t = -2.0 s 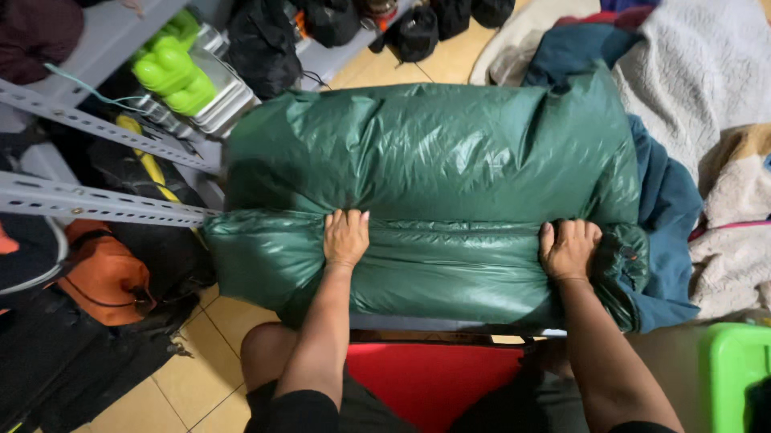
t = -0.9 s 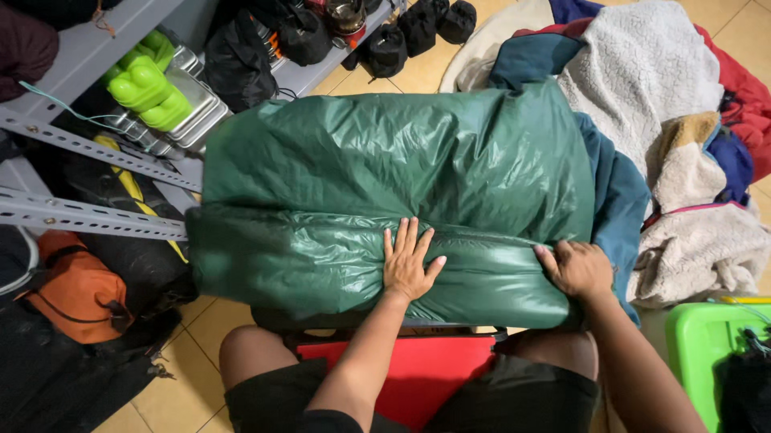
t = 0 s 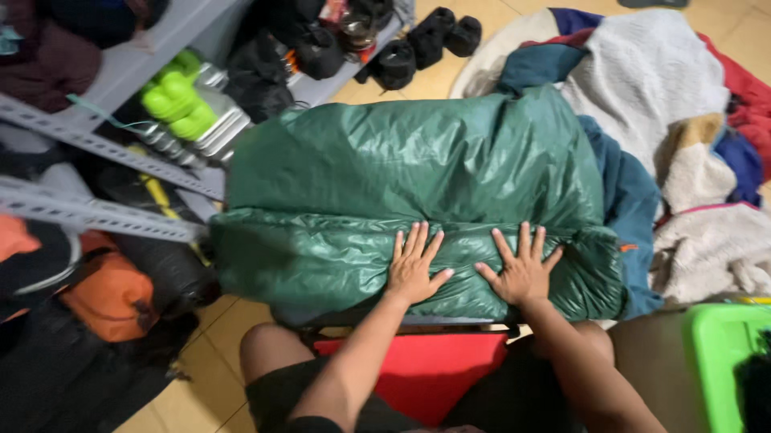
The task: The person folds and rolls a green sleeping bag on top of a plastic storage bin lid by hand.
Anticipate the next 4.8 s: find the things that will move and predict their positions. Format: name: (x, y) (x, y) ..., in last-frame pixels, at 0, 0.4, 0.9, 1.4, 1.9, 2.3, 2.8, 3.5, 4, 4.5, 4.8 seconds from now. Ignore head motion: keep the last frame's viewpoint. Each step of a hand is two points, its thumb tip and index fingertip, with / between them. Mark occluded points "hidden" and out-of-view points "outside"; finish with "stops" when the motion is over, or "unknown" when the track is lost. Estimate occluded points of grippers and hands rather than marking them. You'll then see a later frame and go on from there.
green sleeping bag: (416, 210) (422, 212) (421, 207) (424, 212) (406, 229) (403, 260) (404, 254) (402, 249) (400, 245) (404, 250) (409, 248)
left hand: (449, 278)/(439, 238) (331, 266)/(310, 230) (329, 255)/(305, 221) (278, 300)/(290, 265) (265, 321)/(267, 316) (309, 276)/(296, 237) (358, 236)/(338, 199) (363, 228)/(344, 196) (363, 228)/(343, 196) (363, 226)/(344, 192) (339, 189)/(335, 147)
right hand: (481, 272)/(497, 239) (483, 267)/(499, 235) (475, 263)/(497, 228) (557, 327)/(544, 268) (557, 314)/(545, 293) (472, 301)/(468, 252) (429, 233)/(448, 194) (429, 229)/(449, 196) (408, 203)/(424, 163) (478, 166)/(506, 132) (480, 185)/(455, 133)

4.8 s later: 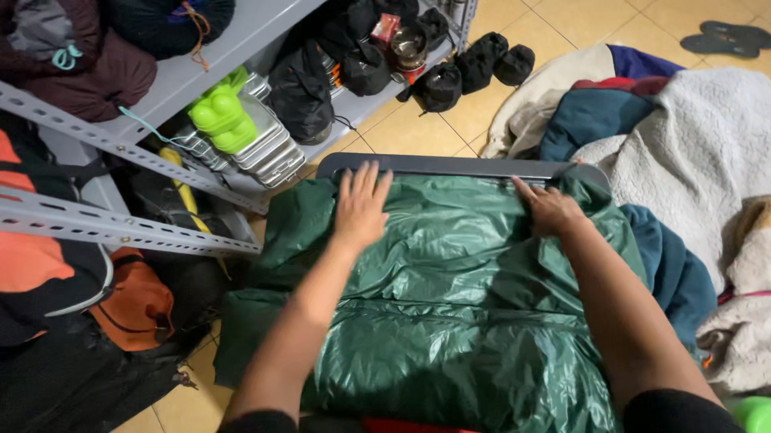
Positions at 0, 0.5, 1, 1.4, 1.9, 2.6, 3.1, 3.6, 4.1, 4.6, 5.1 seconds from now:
green sleeping bag: (452, 301) (451, 300) (448, 312) (457, 339) (446, 330) (440, 331) (449, 332) (444, 318) stops
left hand: (386, 230)/(388, 188) (353, 239)/(336, 210) (310, 278)/(326, 230) (299, 320)/(320, 266) (297, 276)/(299, 276) (307, 280)/(305, 279) (405, 291)/(401, 297) (402, 288)/(401, 292) (526, 390)/(520, 314) (515, 376)/(512, 320) (514, 374)/(511, 319)
right hand: (533, 241)/(513, 183) (571, 237)/(568, 228) (568, 232)/(565, 234) (597, 359)/(580, 302) (602, 298)/(609, 295) (583, 359)/(591, 316) (618, 320)/(622, 315) (575, 319)/(576, 312) (574, 351)/(577, 317) (688, 336)/(682, 314) (692, 397)/(685, 361)

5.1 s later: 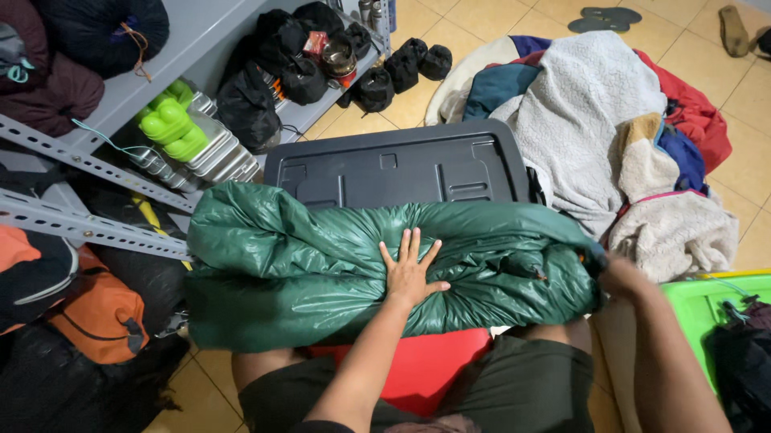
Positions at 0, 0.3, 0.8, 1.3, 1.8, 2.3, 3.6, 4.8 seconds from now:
left hand: (450, 292)/(440, 247) (448, 293)/(438, 251) (437, 286)/(424, 244) (252, 253)/(258, 244) (276, 288)/(266, 254) (276, 288)/(263, 251) (368, 269)/(346, 233) (361, 321)/(362, 264)
right hand: (600, 283)/(591, 257) (461, 243)/(473, 208) (446, 257)/(463, 222) (446, 256)/(464, 221) (449, 255)/(467, 220) (436, 257)/(453, 214) (448, 255)/(462, 220) (452, 243)/(453, 204)

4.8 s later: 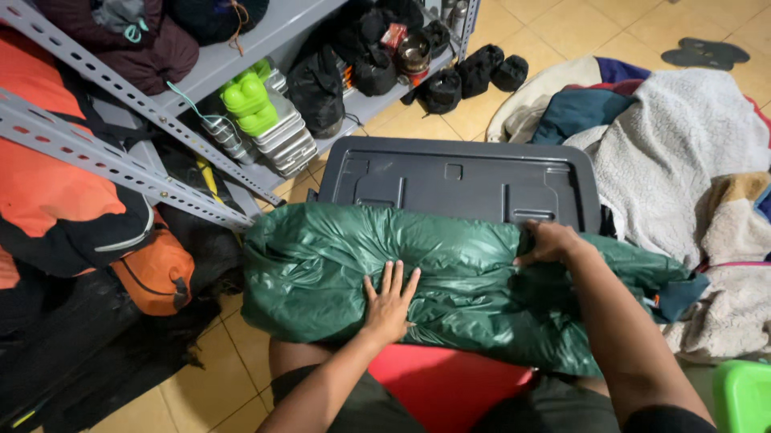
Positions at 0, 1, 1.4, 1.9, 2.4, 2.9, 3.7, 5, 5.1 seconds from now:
green sleeping bag: (452, 279) (485, 213) (475, 221) (469, 234) (452, 261) (445, 264) (442, 241) (450, 238) (452, 239)
left hand: (407, 334)/(420, 278) (474, 255)/(435, 257) (456, 224)/(442, 198) (485, 285)/(434, 253) (440, 272)/(405, 231) (447, 341)/(450, 312) (390, 261)/(396, 267) (404, 337)/(402, 332) (407, 336)/(403, 331)
right hand: (513, 273)/(519, 232) (536, 284)/(550, 231) (501, 234)/(527, 187) (501, 280)/(503, 243) (467, 272)/(464, 236) (477, 418)/(476, 336) (465, 360)/(450, 301) (506, 354)/(497, 346) (507, 340)/(492, 318)

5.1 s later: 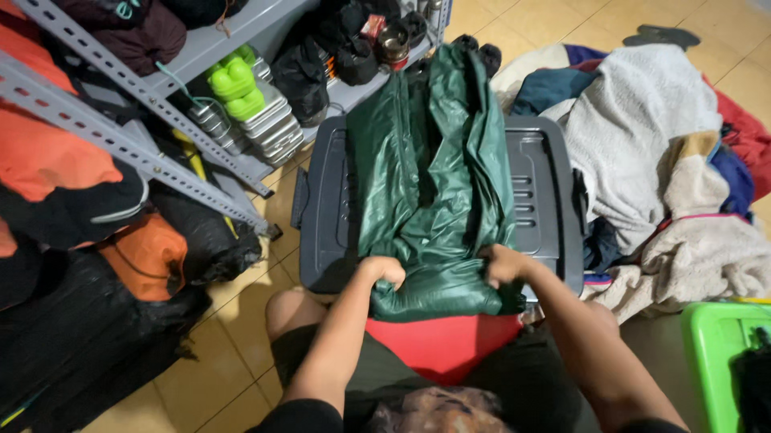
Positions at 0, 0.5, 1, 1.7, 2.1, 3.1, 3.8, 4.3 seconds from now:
green sleeping bag: (436, 202) (434, 191) (438, 193) (441, 178) (436, 184) (424, 184) (420, 178) (437, 194)
left hand: (398, 297)/(394, 294) (397, 282)/(394, 277) (418, 313)/(415, 285) (425, 301)/(422, 242) (416, 307)/(424, 253) (417, 309)/(424, 257) (416, 298)/(418, 249) (411, 282)/(420, 263)
right hand: (492, 290)/(477, 274) (459, 307)/(433, 267) (453, 312)/(438, 277) (461, 297)/(439, 252) (496, 219)/(509, 219) (428, 259)/(424, 249) (480, 281)/(468, 254) (486, 285)/(480, 243)

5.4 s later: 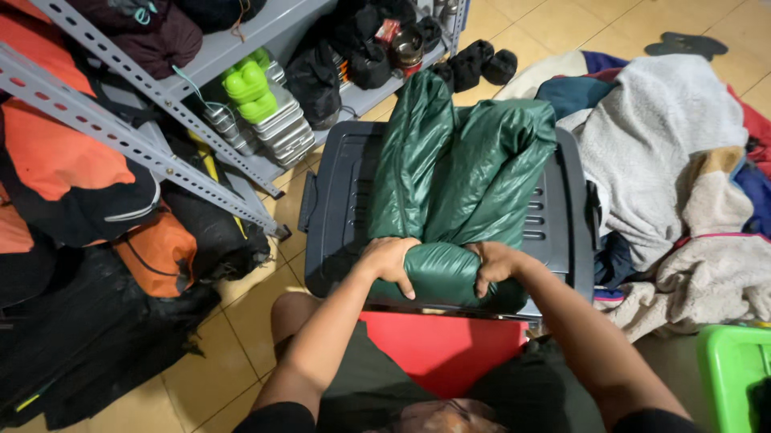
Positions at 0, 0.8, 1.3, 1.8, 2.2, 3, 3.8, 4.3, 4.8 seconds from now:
green sleeping bag: (452, 204) (464, 201) (465, 197) (452, 190) (450, 188) (454, 184) stops
left hand: (416, 305)/(423, 253) (451, 285)/(439, 263) (446, 291)/(445, 231) (445, 279)/(445, 244) (443, 265)/(440, 242) (458, 257)/(440, 235) (443, 254)/(438, 235) (444, 244)/(436, 232) (444, 243)/(437, 231)
right hand: (478, 302)/(466, 269) (478, 300)/(463, 262) (517, 215)/(544, 205) (414, 187)/(457, 158) (427, 194)/(457, 182) (406, 180)/(411, 158) (414, 173)/(431, 142) (417, 171)/(433, 146) (422, 167)/(434, 147)

